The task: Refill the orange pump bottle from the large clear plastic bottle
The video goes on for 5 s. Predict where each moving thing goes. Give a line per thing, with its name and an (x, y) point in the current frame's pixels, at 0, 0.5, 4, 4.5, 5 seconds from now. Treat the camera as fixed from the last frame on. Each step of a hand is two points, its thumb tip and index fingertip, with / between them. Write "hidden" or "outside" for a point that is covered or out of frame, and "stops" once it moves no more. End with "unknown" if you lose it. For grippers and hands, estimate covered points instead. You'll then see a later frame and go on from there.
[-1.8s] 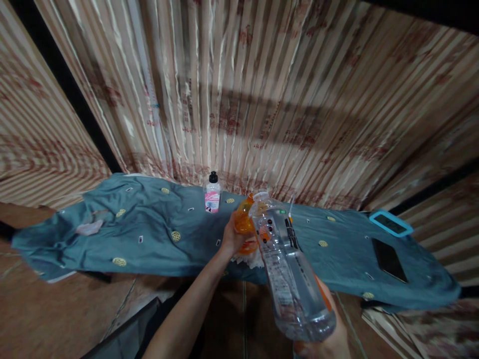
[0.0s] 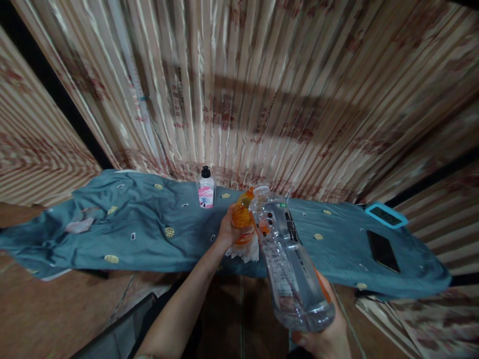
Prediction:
right hand: (287, 334)/(299, 268) (281, 343)/(303, 269) (291, 342)/(312, 271) (287, 346)/(314, 268) (300, 331)/(307, 271)

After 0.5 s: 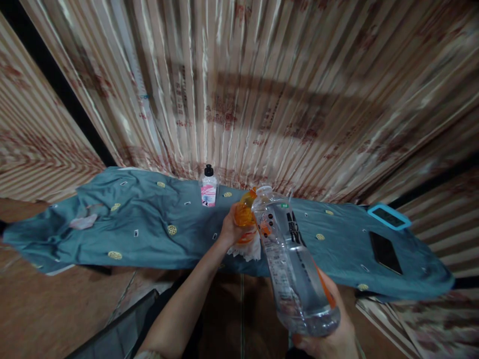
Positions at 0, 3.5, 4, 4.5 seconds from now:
right hand: (283, 341)/(305, 268) (293, 340)/(315, 270) (288, 344)/(317, 268) (301, 330)/(309, 271)

